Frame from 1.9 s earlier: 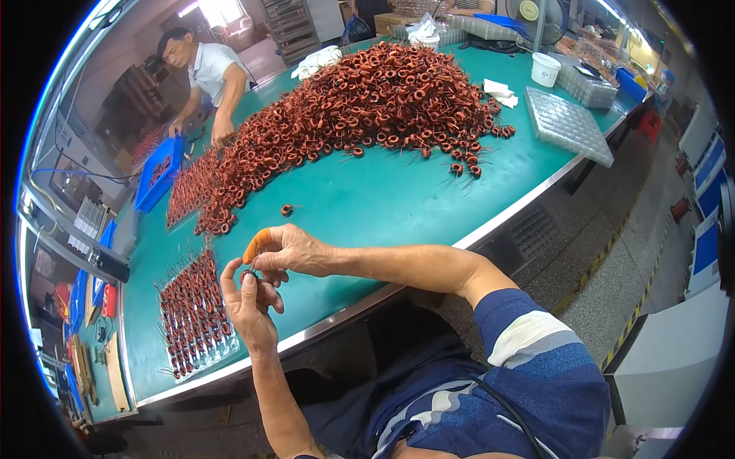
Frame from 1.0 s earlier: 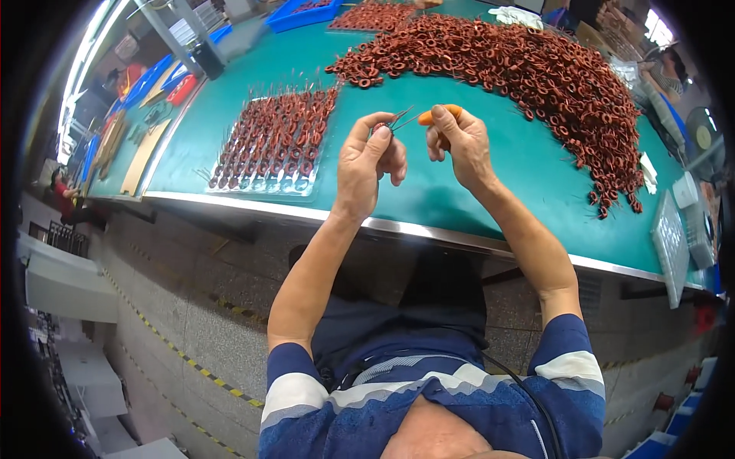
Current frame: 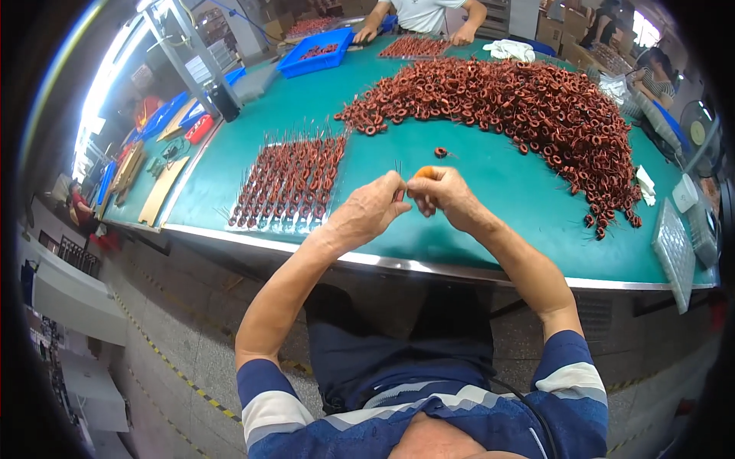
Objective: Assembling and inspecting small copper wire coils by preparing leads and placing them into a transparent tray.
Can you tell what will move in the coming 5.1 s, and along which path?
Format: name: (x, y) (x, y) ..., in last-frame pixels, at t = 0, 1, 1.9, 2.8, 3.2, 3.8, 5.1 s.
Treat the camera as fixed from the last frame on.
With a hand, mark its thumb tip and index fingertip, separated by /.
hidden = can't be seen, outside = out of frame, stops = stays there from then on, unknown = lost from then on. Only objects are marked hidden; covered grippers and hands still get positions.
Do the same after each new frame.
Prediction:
copper wire coil with leads: (401, 192) (402, 181) (405, 197) (384, 201) (400, 197) (399, 171) (260, 221)
left hand: (407, 202)/(398, 189) (404, 180)/(414, 181) (409, 194)/(411, 199) (375, 198)/(382, 199) (388, 191)/(397, 197) (400, 212)/(395, 202) (401, 216)/(399, 206)
right hand: (410, 180)/(414, 192) (421, 159)/(410, 161) (409, 181)/(413, 176) (392, 191)/(386, 178) (397, 184)/(394, 184) (417, 155)/(411, 155) (438, 150)/(437, 132)

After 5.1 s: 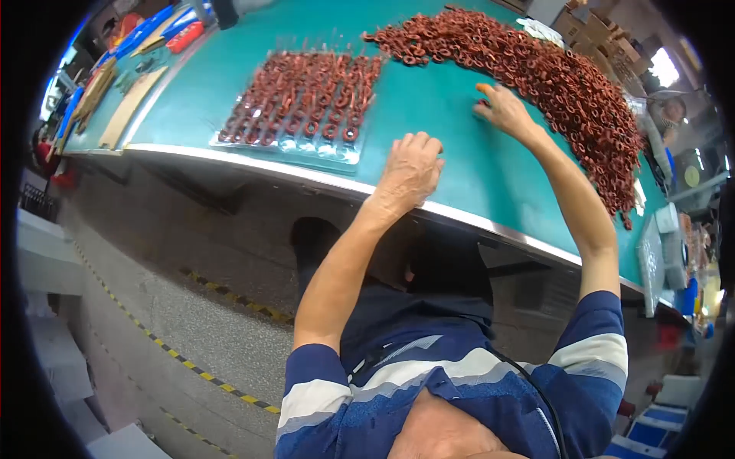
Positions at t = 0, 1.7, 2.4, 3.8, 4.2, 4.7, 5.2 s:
copper wire coil with leads: (482, 104) (506, 146) (495, 135) (485, 141) (491, 150) (495, 149) (534, 161)
left hand: (443, 166)/(443, 155) (459, 127)/(465, 135) (468, 125)/(474, 124) (478, 136)/(473, 128) (484, 149)/(478, 149) (491, 153)/(480, 130) (478, 141)/(474, 135)
right hand: (478, 108)/(481, 91) (479, 132)/(483, 133) (492, 119)/(482, 122) (490, 126)/(487, 121) (487, 132)/(478, 141) (495, 128)/(482, 141) (491, 133)/(478, 138)

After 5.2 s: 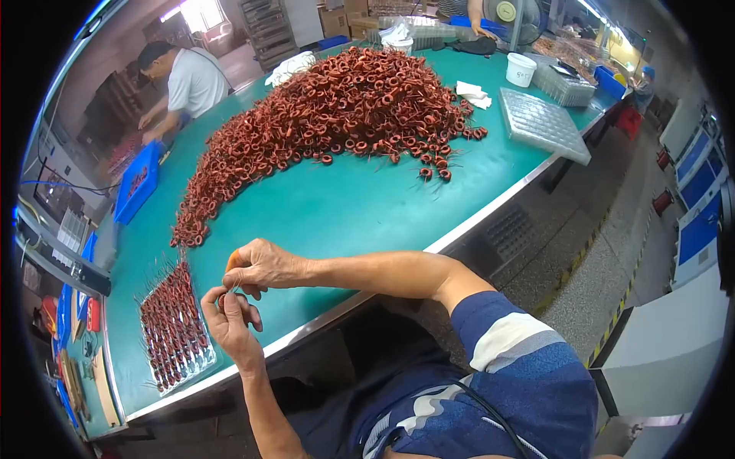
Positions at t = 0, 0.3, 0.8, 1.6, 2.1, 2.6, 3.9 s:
copper wire coil with leads: (227, 298) (221, 293) (222, 283) (219, 290) (218, 294) (227, 294) (178, 377)
left hand: (225, 294)/(225, 288) (211, 293)/(216, 286) (220, 282)/(228, 276) (253, 294)/(246, 280) (222, 285)/(226, 273) (232, 288)/(242, 279) (264, 292)/(264, 277)
right hand: (226, 279)/(231, 284) (219, 280)/(219, 280) (225, 247)/(227, 260) (244, 271)/(252, 274) (231, 265)/(240, 267) (232, 265)/(234, 252) (175, 356)/(175, 348)

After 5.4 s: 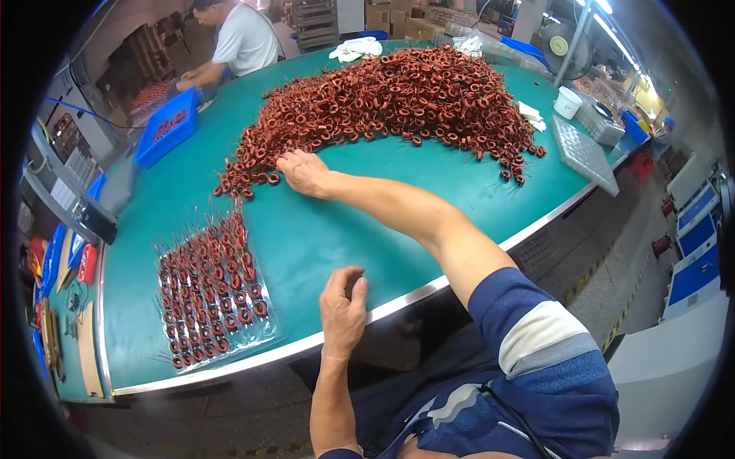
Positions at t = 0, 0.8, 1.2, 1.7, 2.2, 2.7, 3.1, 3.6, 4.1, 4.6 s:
copper wire coil with leads: hidden hidden hidden (333, 208) (339, 206) (346, 210) (339, 225) (338, 228) (332, 224) (334, 213)
copper wire coil with leads: hidden hidden (336, 181) (334, 198) (339, 194) (347, 197) hidden hidden hidden hidden
copper wire coil with leads: hidden (293, 180) (328, 188) (331, 193) stops
left hand: (362, 279)/(359, 272) (345, 272)/(344, 268) (342, 269)/(342, 265) (338, 269)/(338, 265) (341, 268)/(341, 264) (324, 235)/(317, 230) (328, 221)/(336, 222) (331, 226)/(338, 225) (322, 220)/(335, 224) (326, 209)/(332, 208)
right hand: (288, 176)/(284, 168) (301, 182)/(299, 175) (335, 185)/(331, 174) (346, 198)/(336, 190) (350, 199)/(346, 184) (347, 201)/(338, 187) (341, 223)/(330, 205) (338, 207)/(329, 207) (338, 219)/(335, 212) (338, 193)/(330, 197)

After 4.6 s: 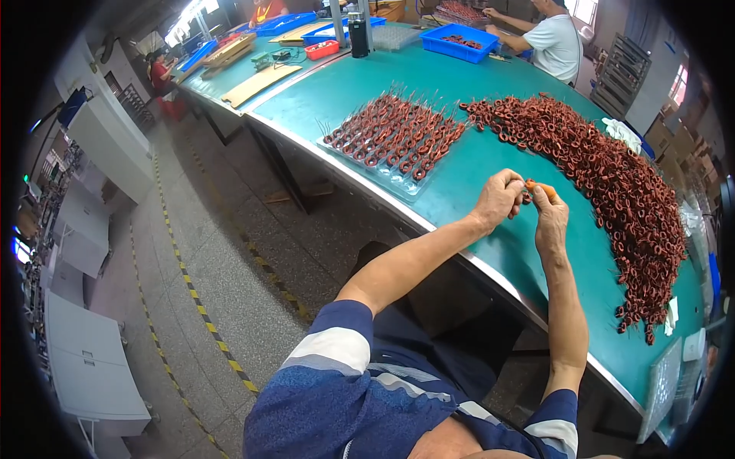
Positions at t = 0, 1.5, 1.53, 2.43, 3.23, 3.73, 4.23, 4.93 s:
left hand: (523, 183)/(525, 188) (519, 192)/(519, 198) (519, 195)/(520, 199) (518, 191)/(519, 194) (527, 196)/(527, 199) (522, 184)/(519, 180) (521, 206)/(517, 194) (515, 186)/(519, 185)
right hand: (537, 187)/(530, 184) (533, 188)/(525, 192) (533, 188)/(525, 192) (532, 187)/(521, 190) (542, 187)/(531, 188) (549, 184)/(536, 188) (527, 190)/(522, 199) (530, 185)/(525, 196)

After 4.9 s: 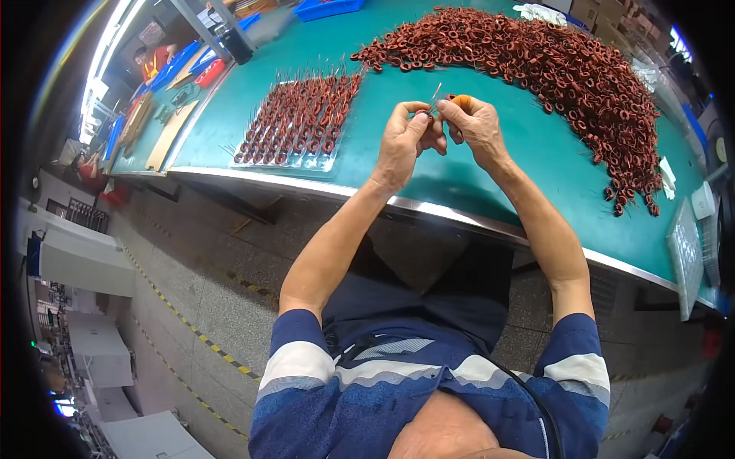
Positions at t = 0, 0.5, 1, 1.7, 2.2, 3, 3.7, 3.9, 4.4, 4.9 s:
copper wire coil with leads: (424, 117) (439, 119) (421, 123) (405, 131) (419, 134) (315, 146) hidden hidden hidden hidden
copper wire coil with leads: hidden hidden hidden hidden hidden (435, 117) (435, 117) (447, 122) (461, 128) (446, 134)
left hand: (423, 111)/(430, 109) (424, 121)/(434, 125) (417, 123)/(425, 123) (405, 130)/(410, 129) (420, 138)/(414, 131) (434, 144)/(432, 140) (436, 145)/(439, 144) (430, 143)/(433, 144) (431, 142)/(432, 138) (455, 128)/(457, 135)
right hand: (441, 103)/(443, 116) (449, 98)/(434, 108) (446, 99)/(440, 115) (419, 121)/(422, 112) (429, 123)/(426, 114) (299, 132)/(298, 126) (454, 102)/(449, 86) (467, 122)/(463, 103) (476, 126)/(474, 103) (454, 140)/(451, 107)

